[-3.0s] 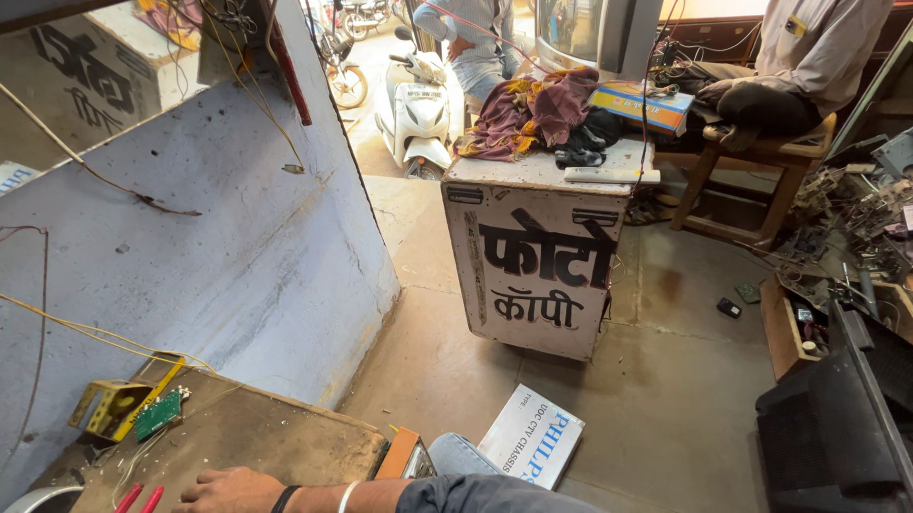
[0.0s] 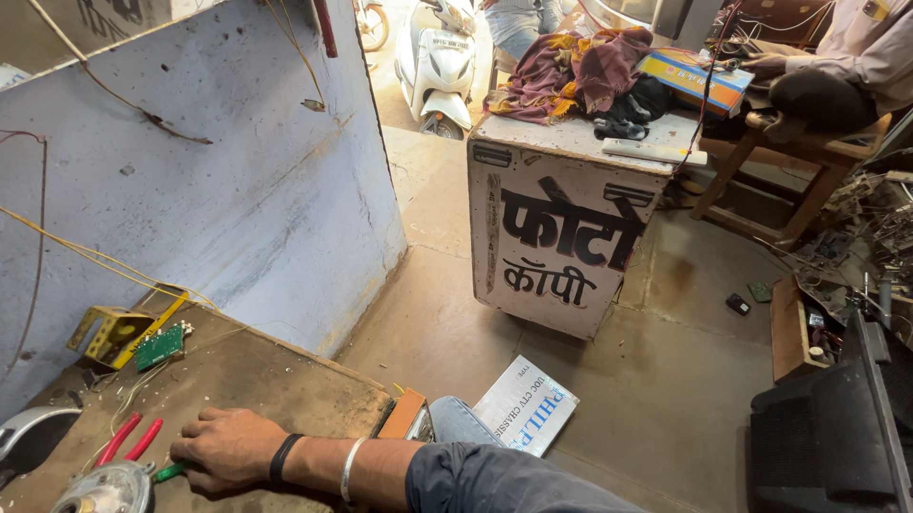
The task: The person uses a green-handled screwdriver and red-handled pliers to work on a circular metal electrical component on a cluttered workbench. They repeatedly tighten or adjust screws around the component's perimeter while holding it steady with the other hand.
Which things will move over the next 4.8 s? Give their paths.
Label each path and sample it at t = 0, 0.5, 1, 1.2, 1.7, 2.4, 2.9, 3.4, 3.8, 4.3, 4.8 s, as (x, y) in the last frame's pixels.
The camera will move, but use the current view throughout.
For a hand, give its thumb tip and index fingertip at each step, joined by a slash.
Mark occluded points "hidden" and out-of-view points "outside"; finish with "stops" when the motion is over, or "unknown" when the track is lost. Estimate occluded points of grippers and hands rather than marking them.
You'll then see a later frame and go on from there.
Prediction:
circular grey metal component: hidden hidden hidden hidden (98, 509) (174, 436) (175, 416) outside outside outside outside
green-handled screwdriver: (168, 472) (167, 470) (166, 473) (170, 475) (170, 471) (224, 415) (218, 391) (108, 511) outside outside outside
right hand: (188, 476)/(182, 459) (186, 474)/(181, 457) (187, 476)/(179, 460) (188, 480)/(182, 463) (189, 474)/(184, 457) (251, 419)/(240, 404) (230, 393)/(228, 380) (128, 503)/(115, 486) outside outside outside

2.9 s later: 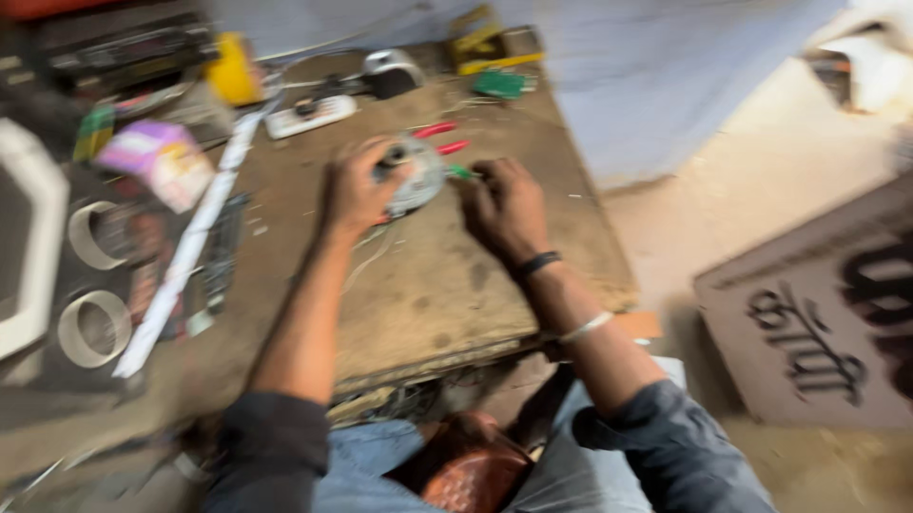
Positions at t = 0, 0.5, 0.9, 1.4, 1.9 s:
circular grey metal component: (407, 174) (294, 264) (295, 269) (295, 278) (305, 278)
green-handled screwdriver: (462, 174) (340, 216) (310, 229) (299, 252) (309, 245)
left hand: (409, 170)/(395, 147) (293, 259)/(283, 231) (310, 260)/(278, 223) (296, 258)/(296, 240) (323, 266)/(311, 243)
right hand: (471, 182)/(474, 170) (355, 221)/(354, 200) (341, 247)/(333, 225) (317, 275)/(317, 255) (317, 285)/(327, 272)

